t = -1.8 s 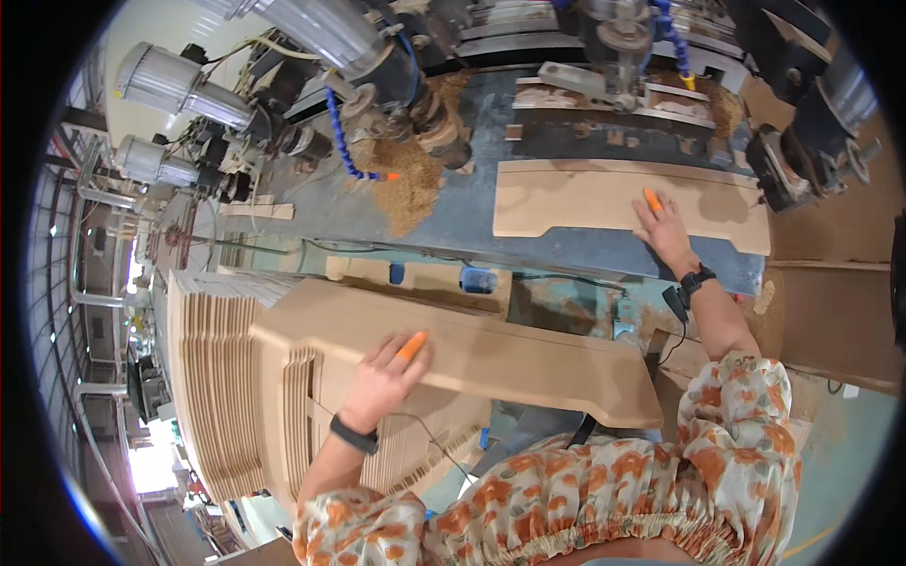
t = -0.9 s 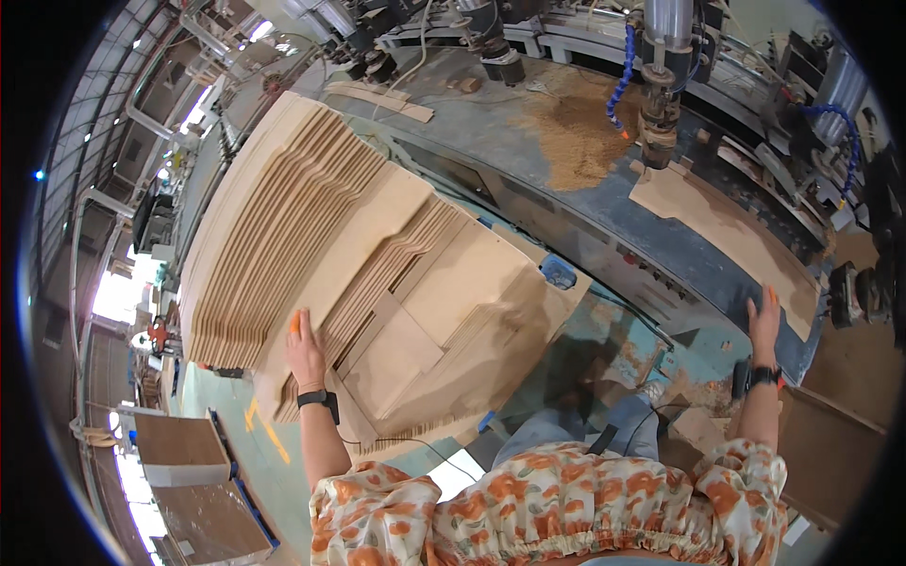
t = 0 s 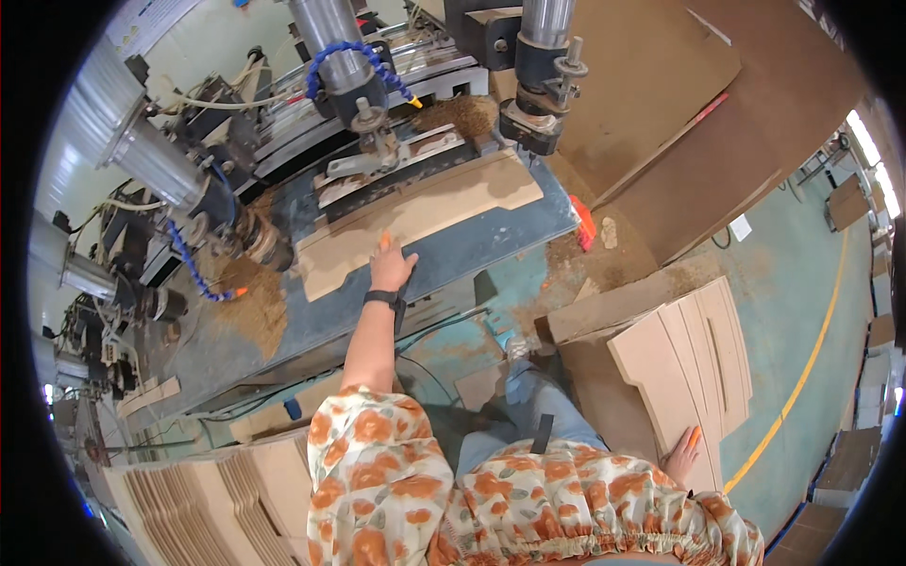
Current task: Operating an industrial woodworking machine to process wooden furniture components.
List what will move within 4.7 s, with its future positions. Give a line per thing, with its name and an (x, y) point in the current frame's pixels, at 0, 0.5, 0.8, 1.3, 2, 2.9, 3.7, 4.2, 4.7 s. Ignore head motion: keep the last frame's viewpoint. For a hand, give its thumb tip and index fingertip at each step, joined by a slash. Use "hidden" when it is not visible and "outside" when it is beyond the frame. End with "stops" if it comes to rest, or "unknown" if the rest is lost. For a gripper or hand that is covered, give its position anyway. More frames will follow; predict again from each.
notched wooden panel: (418, 216) (438, 243) (422, 300) (328, 428) (250, 548) (287, 466) stops
notched wooden panel: (668, 403) (660, 266) (526, 222) (423, 213) (403, 212) (424, 216) (454, 290) (390, 396) (273, 523)
notched wooden panel: hidden hidden hidden hidden hidden (662, 392) (612, 243) (478, 212) (456, 204)
left hand: (421, 259)/(403, 240) (446, 281)/(415, 253) (401, 330)/(404, 306) (312, 466)/(311, 450) outside (429, 250)/(409, 231) (413, 317)/(412, 299) (355, 438)/(355, 418) outside
right hand: (670, 456)/(694, 428) (706, 323)/(705, 308) (572, 217)/(559, 211) (449, 232)/(435, 212) (463, 223)/(453, 205) (665, 423)/(690, 402) (635, 262)/(631, 249) (489, 235)/(478, 216) (463, 220)/(453, 202)

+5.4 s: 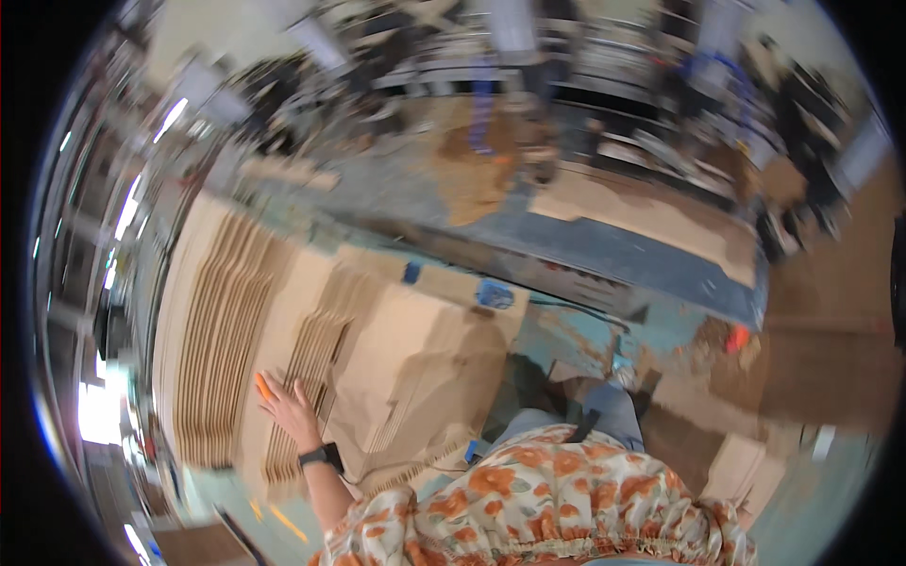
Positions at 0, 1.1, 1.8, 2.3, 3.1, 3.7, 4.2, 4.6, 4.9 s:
notched wooden panel: (648, 215) (637, 279) (446, 327) (270, 366) (288, 345) stops
notched wooden panel: (733, 478) (773, 380) (650, 216) (637, 204) (637, 204) (663, 231) (593, 294) (476, 305) (360, 335)
notched wooden panel: hidden hidden hidden hidden (721, 471) (726, 512) (733, 292) (660, 217) (657, 216)
left hand: (318, 381)/(288, 372) (608, 294)/(622, 281) (353, 375)/(356, 358) (280, 418)/(265, 399) (576, 288)/(577, 252) (649, 276)/(635, 228) (541, 292)/(553, 282) (379, 349)/(386, 331) (290, 446)/(287, 421)
right hand: (767, 502)/(774, 502) (770, 449)/(777, 438) (662, 244)/(663, 222) (661, 247)/(664, 226) (712, 497)/(717, 505) (693, 563)/(702, 561) (756, 313)/(753, 299) (671, 248)/(672, 224) (664, 237)/(661, 213)

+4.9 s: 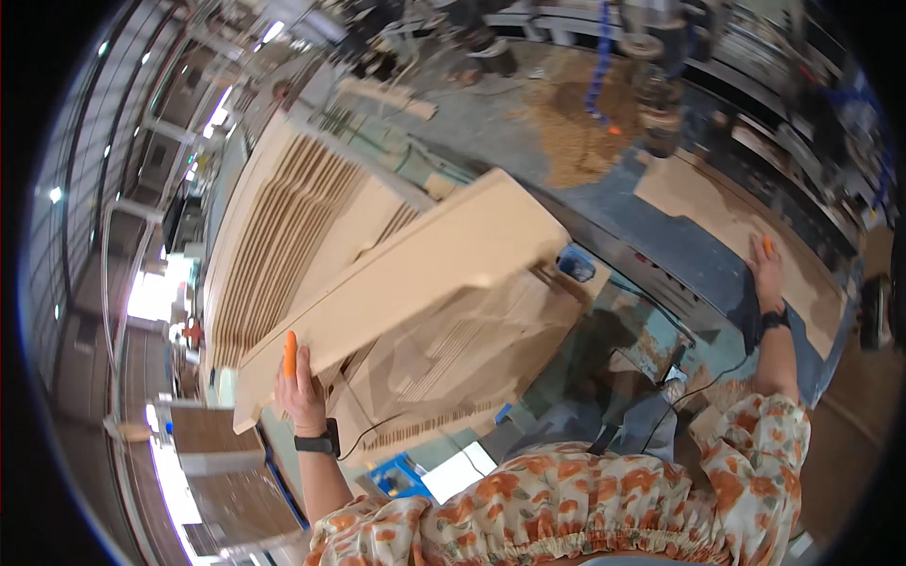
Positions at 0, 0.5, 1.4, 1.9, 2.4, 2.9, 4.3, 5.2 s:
notched wooden panel: (396, 280) (325, 278) (380, 214) (380, 214) (380, 214) (380, 214) hidden hidden
notched wooden panel: (750, 238) (750, 225) (765, 238) (743, 290) (664, 322) (437, 264) hidden (431, 115)
notched wooden panel: hidden hidden (668, 541) (740, 541) (775, 303) (747, 232) (748, 219) (677, 274)
notched wooden panel: hidden hidden hidden hidden hidden hidden (672, 523) (792, 376)
left hand: (302, 372)/(303, 349) (309, 356)/(294, 336) (746, 271)/(749, 240) (704, 304)/(719, 274) (609, 308)/(628, 303) (321, 313)/(332, 289) (721, 233)/(726, 211) (641, 263)/(655, 264)
right hand: (750, 264)/(755, 236) (767, 315)/(783, 287) (615, 556)/outside outside (789, 333)/(789, 315) (750, 260)/(757, 236) (653, 531)/(674, 546) (800, 430)/(806, 411)

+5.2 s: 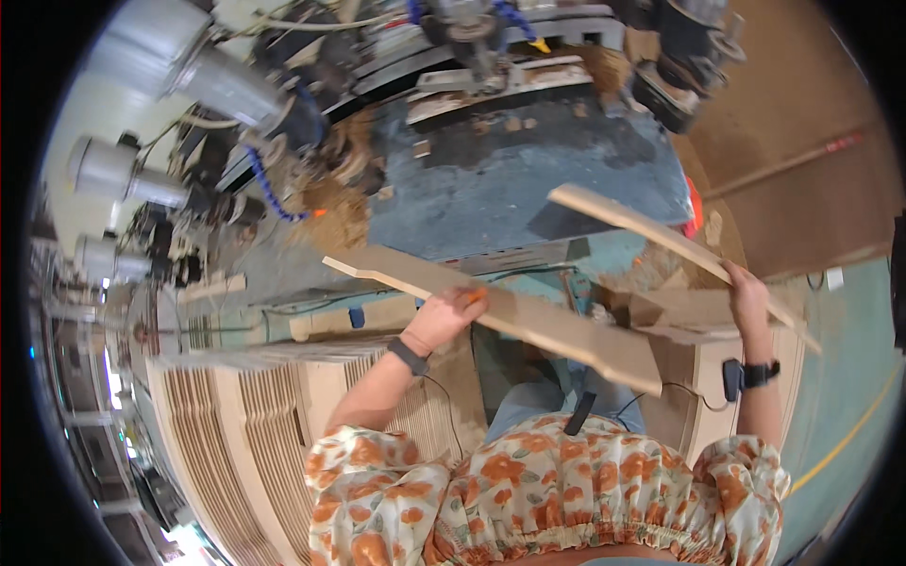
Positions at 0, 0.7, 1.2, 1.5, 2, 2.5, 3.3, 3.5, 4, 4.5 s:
notched wooden panel: (495, 308) (285, 426) (238, 486) (238, 480) (238, 480) (238, 480) (238, 480) (238, 480) hidden hidden
notched wooden panel: (687, 250) (520, 166) (532, 156) (532, 156) (532, 156) (531, 174) (437, 406) (375, 424) (238, 470) (239, 462)
notched wooden panel: hidden hidden hidden hidden (689, 411) (718, 438) (609, 204) (568, 180) (548, 161) (542, 157)
left hand: (468, 315)/(479, 305) (273, 510)/(264, 494) (284, 516)/(265, 507) (278, 493)/(258, 493) (501, 229)/(491, 204) (533, 212)/(506, 175) (400, 428)/(406, 414) (320, 465)/(320, 450) (270, 551)/(249, 540) (268, 511)/(248, 512)
right hand: (734, 283)/(726, 264) (537, 187)/(528, 163) (580, 199)/(572, 177) (747, 284)/(757, 272) (680, 439)/(711, 439) (703, 483)/(719, 470) (632, 232)/(625, 211) (580, 214)/(578, 182) (550, 189)/(547, 163) (757, 313)/(774, 302)

